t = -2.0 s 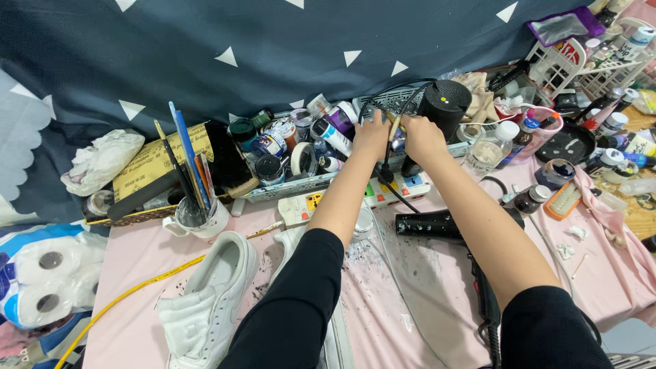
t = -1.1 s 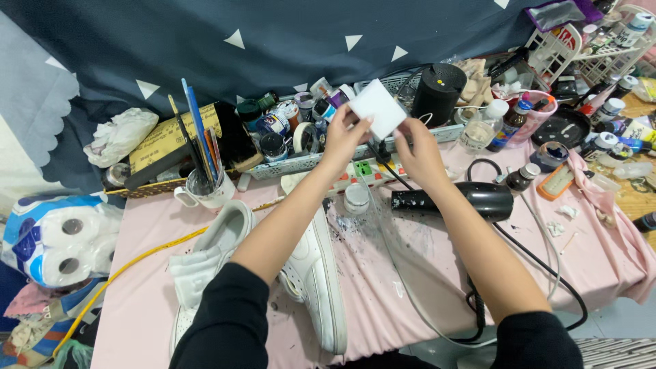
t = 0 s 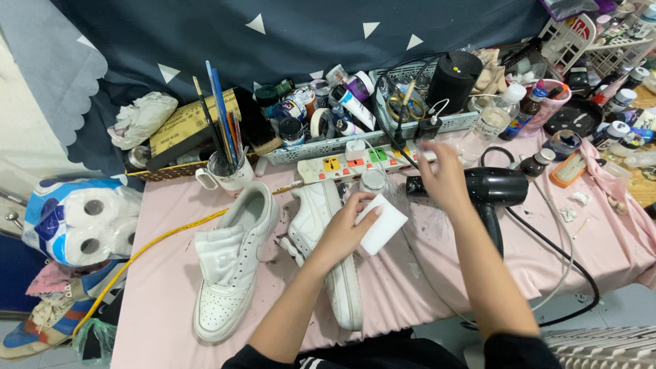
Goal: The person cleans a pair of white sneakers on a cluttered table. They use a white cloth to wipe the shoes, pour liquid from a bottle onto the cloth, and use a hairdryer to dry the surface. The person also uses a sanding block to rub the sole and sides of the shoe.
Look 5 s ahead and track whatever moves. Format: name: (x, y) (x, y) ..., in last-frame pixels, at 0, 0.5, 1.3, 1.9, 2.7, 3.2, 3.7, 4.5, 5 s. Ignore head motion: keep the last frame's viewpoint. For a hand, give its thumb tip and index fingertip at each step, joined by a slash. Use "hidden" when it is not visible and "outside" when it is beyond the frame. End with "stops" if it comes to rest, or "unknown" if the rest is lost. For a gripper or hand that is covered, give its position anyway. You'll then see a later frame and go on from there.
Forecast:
white sponge block: (381, 224) (374, 215) (377, 200) (361, 191) (363, 196) (368, 199) (370, 202) (374, 207) (368, 203)
small white sponge strip: hidden hidden hidden hidden hidden hidden hidden (393, 205) (456, 232)
gold-handled scissors: (406, 107) (396, 102) (451, 204) (406, 248) (391, 247) (390, 244) (391, 243) (396, 241) (400, 240)
left hand: (378, 210)/(374, 199) (367, 205)/(367, 191) (369, 195)/(365, 181) (347, 184)/(346, 179) (353, 188)/(348, 180) (359, 190)/(355, 184) (363, 193)/(359, 185) (368, 198)/(363, 192) (359, 192)/(357, 187)
right hand: (423, 160)/(423, 149) (409, 110)/(412, 103) (439, 243)/(442, 218) (401, 276)/(399, 257) (386, 263)/(381, 260) (390, 254)/(389, 276) (385, 252)/(387, 274) (393, 244)/(391, 273) (398, 249)/(396, 274)

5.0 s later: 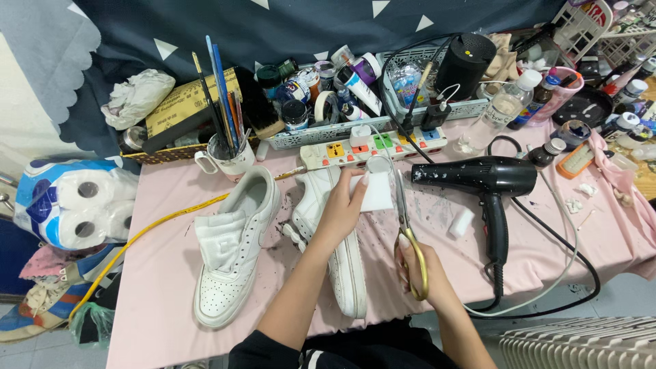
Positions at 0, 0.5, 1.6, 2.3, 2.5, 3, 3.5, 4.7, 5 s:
white sponge block: (374, 192) (371, 178) (363, 174) (385, 134) (392, 122) (410, 91) stops
small white sponge strip: (461, 222) (461, 222) (461, 222) (461, 222) (461, 222) (429, 211) (395, 199) hidden hidden
gold-handled scissors: (407, 231) (449, 128) hidden hidden hidden (420, 66) stops
clear plastic bottle: (503, 109) (503, 109) (503, 109) (503, 109) (503, 109) (503, 109) (503, 109) (395, 209) (394, 226)
white bottle cap: (530, 79) (530, 79) (530, 79) (530, 79) (530, 79) (530, 79) (530, 79) (406, 186) (406, 208)
left hand: (365, 180)/(362, 175) (362, 177)/(354, 162) (354, 174)/(347, 159) (363, 180)/(358, 160) (368, 182)/(368, 170) (394, 200)/(393, 190) (396, 199)/(402, 188) (412, 217)/(388, 182) (420, 236)/(394, 196)
right hand: (403, 239)/(400, 264) (444, 129)/(469, 133) (393, 80)/(395, 75) (397, 69)/(404, 51) (389, 81)/(399, 66) (453, 208)/(456, 197) (403, 215)/(404, 196) (382, 223)/(406, 186) (407, 250)/(415, 193)

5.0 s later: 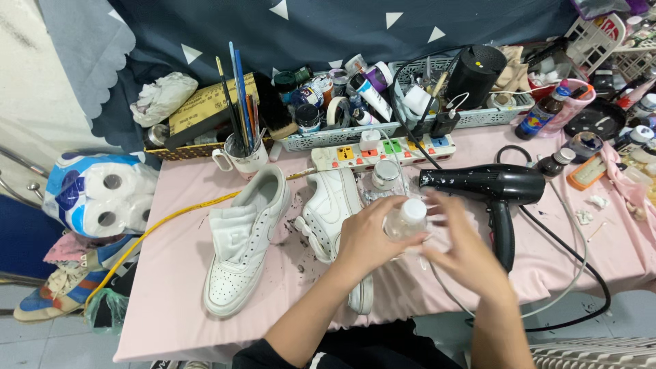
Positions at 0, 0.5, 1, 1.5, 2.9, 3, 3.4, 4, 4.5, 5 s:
small white sponge strip: hidden hidden hidden hidden hidden hidden (371, 203) (364, 216) stops
clear plastic bottle: (401, 228) (402, 225) (404, 251) (419, 227) (398, 205) (396, 206) (420, 205) (410, 224) stops
white bottle cap: (413, 211) hidden hidden hidden (428, 217) (421, 217) stops
left hand: (426, 238)/(402, 199) (431, 242)/(400, 201) (408, 265)/(412, 235) (432, 251)/(427, 212) (414, 216)/(408, 178) (411, 217)/(406, 180) (372, 174)/(377, 158) (362, 189)/(368, 174) (359, 184)/(368, 174) (359, 185)/(368, 174)
right hand: (413, 252)/(423, 197) (404, 196)/(428, 199) (413, 228)/(425, 218) (433, 209)/(453, 203) (430, 223)/(435, 195) (427, 233)/(434, 192) (399, 230)/(409, 196) (419, 252)/(411, 204) (425, 250)/(418, 199) (427, 249)/(418, 198)

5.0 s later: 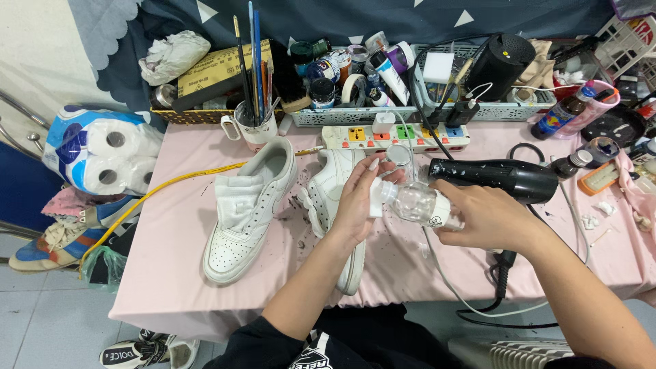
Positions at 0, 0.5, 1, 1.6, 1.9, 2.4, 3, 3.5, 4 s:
small white sponge strip: (375, 199) (375, 198) (376, 198) (377, 199) (377, 200) (378, 197) (382, 201) (383, 213) (386, 211)
clear plastic bottle: (422, 206) (423, 204) (424, 202) (425, 203) (425, 203) (466, 193) (493, 200) (487, 201) (487, 201)
white sneaker: (331, 212) (331, 212) (331, 212) (331, 212) (331, 212) (331, 212) (331, 212) (331, 212) (346, 219)
left hand: (372, 166)/(382, 156) (372, 165)/(382, 155) (373, 166)/(383, 155) (374, 166)/(383, 155) (374, 165)/(384, 154) (375, 167)/(384, 155) (380, 173)/(392, 160) (382, 182)/(397, 167) (346, 181)/(332, 153)
right hand: (436, 237)/(432, 184) (439, 234)/(432, 184) (439, 234)/(433, 180) (440, 235)/(432, 181) (439, 234)/(431, 182) (452, 215)/(455, 180) (463, 210)/(490, 190) (425, 236)/(413, 224) (392, 224)/(395, 209)

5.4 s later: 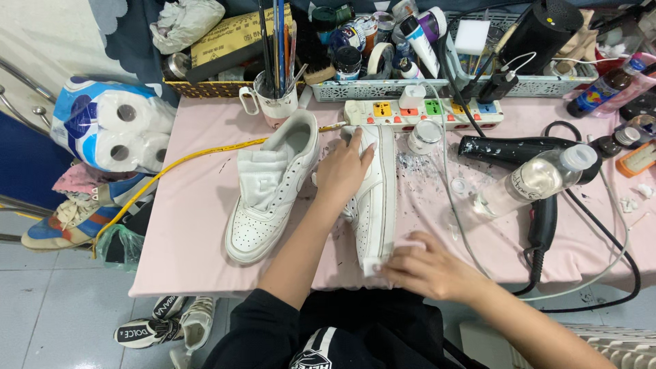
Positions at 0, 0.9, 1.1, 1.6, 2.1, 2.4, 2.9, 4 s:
small white sponge strip: (373, 266) (383, 220) (408, 191) (422, 187) (387, 220) (387, 219) (380, 263) (375, 282)
white sneaker: (270, 188) (262, 194) (254, 195) (202, 193) (206, 197) stops
left hand: (372, 148)/(358, 129) (330, 159)/(313, 132) (308, 164)/(294, 143) (242, 167)/(229, 150) (379, 163)/(348, 141) (381, 163)/(352, 139) (382, 163)/(352, 137) (383, 161)/(355, 135)
right hand: (395, 269)/(374, 263) (400, 228)/(389, 212) (416, 198)/(409, 185) (435, 189)/(420, 183) (399, 238)/(393, 223) (401, 233)/(392, 214) (399, 262)/(392, 255) (400, 281)/(386, 273)

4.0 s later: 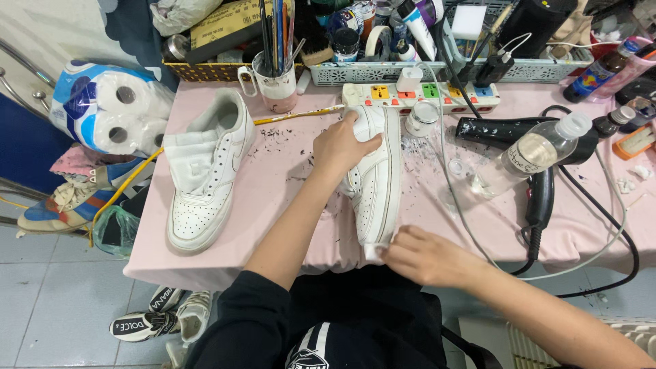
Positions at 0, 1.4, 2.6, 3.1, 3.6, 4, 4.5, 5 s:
small white sponge strip: (373, 252) (401, 183) (319, 239) (341, 211) (366, 185) (364, 179) (318, 224) (333, 209)
white sneaker: (374, 177) (353, 169) (335, 185) (336, 182) (335, 186) (332, 185) stops
left hand: (382, 139)/(354, 115) (372, 127)/(360, 107) (366, 154)/(359, 135) (360, 153)/(357, 132) (361, 151)/(355, 131) (353, 143)/(344, 127) stops
right hand: (398, 251)/(384, 242) (411, 196)/(414, 184) (345, 239)/(340, 232) (357, 211)/(353, 208) (360, 201)/(367, 182) (356, 196)/(363, 180) (320, 240)/(320, 224) (327, 227)/(329, 211)

